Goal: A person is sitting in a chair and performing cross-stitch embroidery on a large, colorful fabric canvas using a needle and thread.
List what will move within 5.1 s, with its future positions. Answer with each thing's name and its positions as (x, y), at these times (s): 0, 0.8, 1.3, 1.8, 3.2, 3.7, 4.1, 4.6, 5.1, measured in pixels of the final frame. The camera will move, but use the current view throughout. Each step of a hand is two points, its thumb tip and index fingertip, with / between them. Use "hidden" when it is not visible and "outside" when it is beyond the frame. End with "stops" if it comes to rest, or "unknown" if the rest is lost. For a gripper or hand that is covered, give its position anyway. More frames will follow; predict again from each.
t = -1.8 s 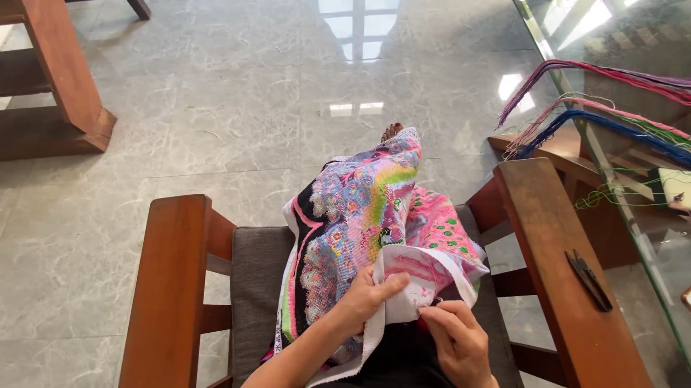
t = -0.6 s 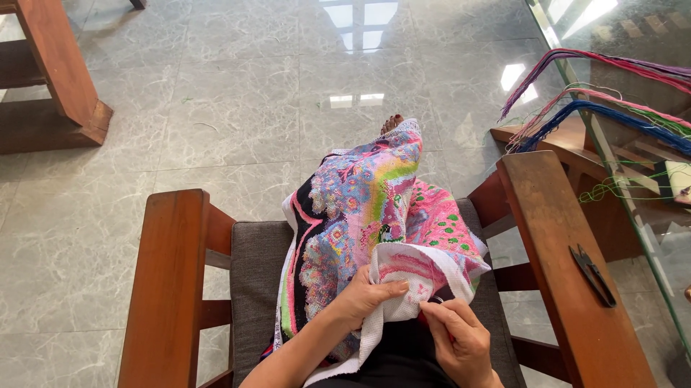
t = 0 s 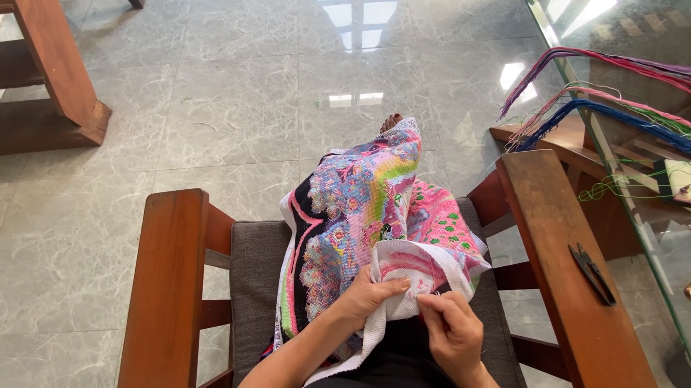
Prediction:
needle with white thread: (416, 294) (411, 283) (413, 280) (445, 257) (419, 286) (417, 285) (411, 280) (410, 282) (444, 342)
left hand: (412, 284)/(413, 278) (400, 257)/(404, 271) (412, 297)/(407, 269) (406, 288)/(407, 271) (406, 278)/(404, 271) (405, 279)/(404, 272) (406, 277)/(405, 271) (409, 287)/(404, 269) (412, 285)/(401, 257)
right hand: (423, 305)/(422, 299) (424, 297)/(412, 284) (425, 294)/(416, 284) (458, 251)/(448, 252) (422, 299)/(421, 289) (419, 296)/(418, 287) (414, 294)/(415, 281) (420, 286)/(413, 280) (479, 367)/(484, 377)

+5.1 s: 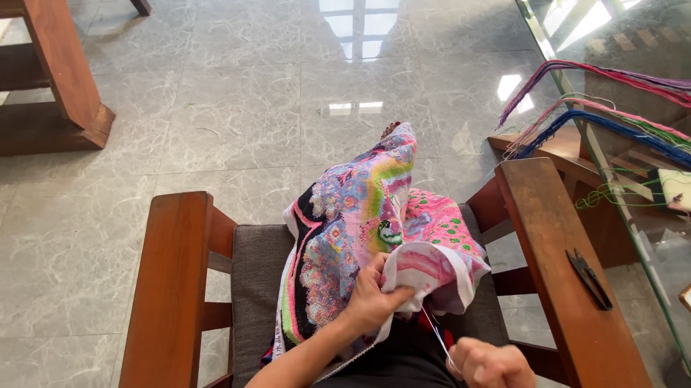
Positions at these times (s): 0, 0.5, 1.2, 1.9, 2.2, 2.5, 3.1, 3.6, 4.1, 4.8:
black thread snips: (589, 280) (589, 280) (588, 283) (438, 315) (451, 310) (579, 296) (583, 306) stops
needle with white thread: (445, 349) (427, 317) (413, 318) (410, 316) (401, 320) (400, 294) (439, 347) (472, 319) (442, 304) (442, 294)
left hand: (412, 292)/(401, 264) (429, 328)/(437, 324) (398, 323)/(408, 326) (395, 323)/(404, 322) (392, 322)/(399, 323) (394, 285)/(401, 290) (440, 355)/(444, 365) outside/(439, 387) (408, 325)/(427, 287) (414, 315)/(416, 317)
right hand: (480, 374)/(485, 385) (434, 323)/(428, 316) (589, 301)/(604, 282) (439, 329)/(443, 303) (462, 325)/(466, 302) (571, 298)/(590, 295) (449, 346)/(434, 336) (512, 321)/(502, 313) (471, 300)/(461, 300) (482, 294)/(468, 291)

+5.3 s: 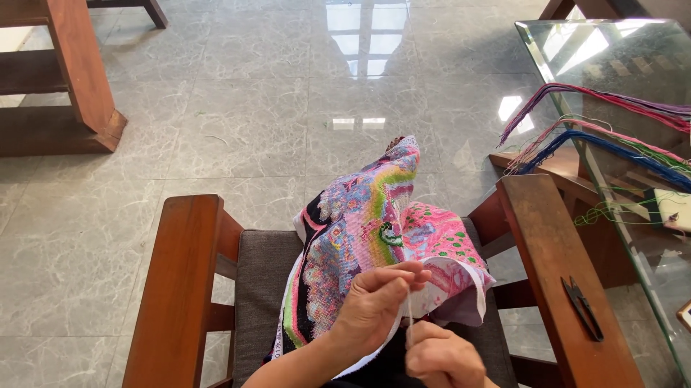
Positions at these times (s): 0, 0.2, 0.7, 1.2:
needle with white thread: (410, 313) (438, 312) (441, 319) (446, 312)
left hand: (405, 284)/(408, 277) (423, 294)/(427, 285) (430, 311)/(413, 317) (437, 325)/(414, 327)
right hand: (423, 362)/(417, 362) (471, 338)/(463, 338) (488, 322)/(478, 323) (486, 290)/(479, 293)

